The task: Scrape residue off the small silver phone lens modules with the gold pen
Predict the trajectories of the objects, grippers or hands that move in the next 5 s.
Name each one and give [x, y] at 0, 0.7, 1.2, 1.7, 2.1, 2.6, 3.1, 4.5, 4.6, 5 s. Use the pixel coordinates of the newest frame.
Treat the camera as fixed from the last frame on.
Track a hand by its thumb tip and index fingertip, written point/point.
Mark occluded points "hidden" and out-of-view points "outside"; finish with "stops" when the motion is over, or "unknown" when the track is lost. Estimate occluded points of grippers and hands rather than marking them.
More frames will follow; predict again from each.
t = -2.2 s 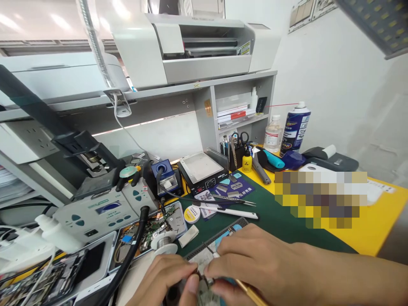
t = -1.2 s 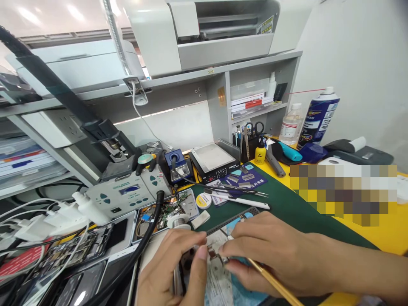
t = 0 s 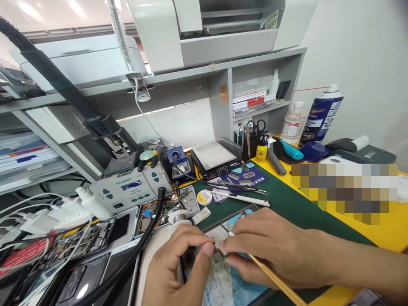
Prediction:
gold pen-shaped scraper: [274, 276] [275, 278] [277, 272] [287, 263] [285, 262] [273, 238] [263, 228] [248, 214] [250, 213] [254, 215]
small silver phone lens module: [219, 249] [218, 250] [220, 254] [221, 253] [220, 252] [220, 252] [228, 265] [233, 252] [234, 254] [233, 257]
left hand: [210, 246]/[217, 251] [206, 245]/[212, 247] [206, 254]/[214, 236] [217, 264]/[222, 238] [219, 259]/[226, 238] [218, 259]/[223, 243] [231, 282]/[232, 245] [219, 258]/[229, 255] [220, 259]/[229, 259] [216, 262]/[225, 265]
right hand: [233, 252]/[225, 251] [234, 255]/[227, 253] [237, 254]/[228, 252] [236, 256]/[224, 251] [235, 257]/[223, 249] [227, 247]/[225, 244] [231, 260]/[240, 271] [246, 244]/[242, 266] [246, 245]/[242, 268] [243, 251]/[239, 278]

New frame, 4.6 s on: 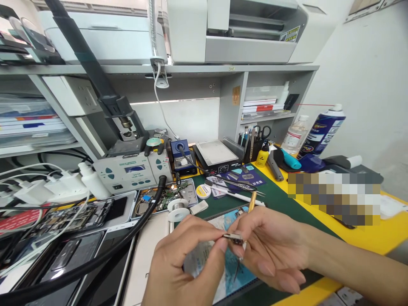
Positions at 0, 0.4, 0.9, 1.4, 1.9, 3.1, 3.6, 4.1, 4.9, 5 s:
gold pen-shaped scraper: [251, 207] [255, 208] [274, 221] [288, 244] [289, 255] [288, 260] [284, 257] [280, 246] [286, 261] [285, 262]
small silver phone lens module: [234, 240] [233, 242] [235, 249] [230, 241] [227, 237] [226, 239] [225, 245] [226, 246] [224, 243] [223, 242]
left hand: [220, 243]/[231, 242] [216, 246]/[227, 247] [212, 246]/[229, 246] [245, 254]/[229, 228] [214, 241]/[221, 229] [217, 228]/[218, 238] [224, 228]/[217, 244] [224, 227]/[218, 246] [216, 242]/[214, 251] [215, 242]/[213, 250]
right hand: [244, 235]/[241, 253] [242, 239]/[237, 260] [233, 231]/[240, 252] [232, 228]/[237, 247] [234, 229]/[234, 242] [233, 237]/[236, 246] [234, 241]/[239, 253] [230, 240]/[239, 256] [238, 243]/[242, 255] [238, 244]/[242, 255]

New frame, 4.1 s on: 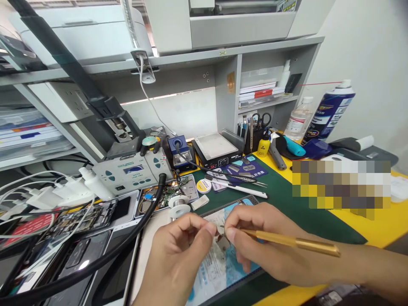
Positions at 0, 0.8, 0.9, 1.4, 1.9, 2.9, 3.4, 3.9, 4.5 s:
gold pen-shaped scraper: [278, 239] [284, 254] [283, 255] [282, 250] [276, 234] [291, 217] [290, 219] [294, 221] [280, 226]
small silver phone lens module: [222, 241] [221, 237] [221, 237] [221, 227] [223, 229] [229, 215] [228, 217] [228, 212] [221, 228]
left hand: [219, 223]/[214, 241] [214, 237]/[212, 246] [213, 237]/[212, 245] [212, 232]/[219, 232] [217, 237]/[221, 223] [222, 227]/[216, 213] [207, 215]/[211, 206] [203, 213]/[203, 203] [213, 237]/[218, 211]
right hand: [227, 235]/[236, 250] [235, 238]/[240, 249] [235, 239]/[239, 250] [230, 229]/[236, 240] [229, 220]/[233, 234] [231, 209]/[236, 222] [229, 211]/[236, 226] [230, 206]/[237, 219] [223, 220]/[231, 234]

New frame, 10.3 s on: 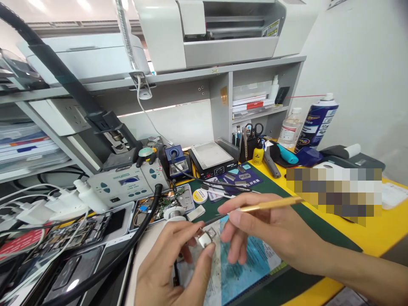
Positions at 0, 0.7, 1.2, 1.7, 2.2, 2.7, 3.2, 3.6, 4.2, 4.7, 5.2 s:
gold pen-shaped scraper: [255, 207] [270, 228] [281, 234] [281, 236] [285, 241] [285, 238] [272, 233] [282, 233] [287, 247] [288, 254] [287, 255]
small silver phone lens module: [205, 239] [208, 243] [209, 243] [212, 245] [212, 246] [212, 246] [213, 247] [213, 251] stops
left hand: [206, 245]/[207, 226] [204, 248]/[208, 233] [203, 248]/[208, 233] [204, 250]/[209, 236] [206, 250]/[209, 237] [204, 246]/[207, 236] [206, 253]/[210, 235] [207, 256]/[210, 242] [210, 257]/[211, 247] [211, 259]/[211, 245] [212, 258]/[211, 243]
right hand: [228, 215]/[219, 215] [235, 237]/[233, 238] [234, 243]/[230, 241] [233, 246]/[230, 245] [233, 250]/[230, 248] [236, 251]/[233, 248] [235, 245]/[234, 250] [236, 241]/[232, 244] [237, 250]/[227, 253] [238, 251]/[228, 254] [240, 256]/[230, 260]

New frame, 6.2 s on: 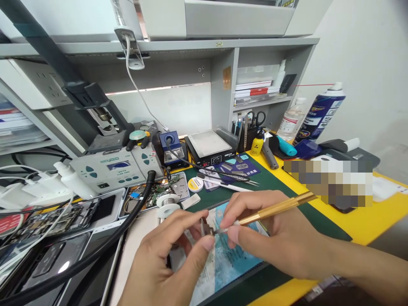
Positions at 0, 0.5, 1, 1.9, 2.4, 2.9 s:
gold pen-shaped scraper: [266, 212] [274, 217] [281, 221] [284, 226] [287, 231] [294, 236]
left hand: [204, 236]/[215, 217] [201, 223]/[208, 213] [209, 222]/[212, 212] [206, 223]/[212, 216] [208, 227]/[210, 214] [207, 229]/[211, 214]
right hand: [229, 230]/[224, 234] [228, 238]/[225, 233] [233, 239]/[225, 235] [234, 240]/[223, 240] [234, 238]/[225, 237] [236, 233]/[225, 240]

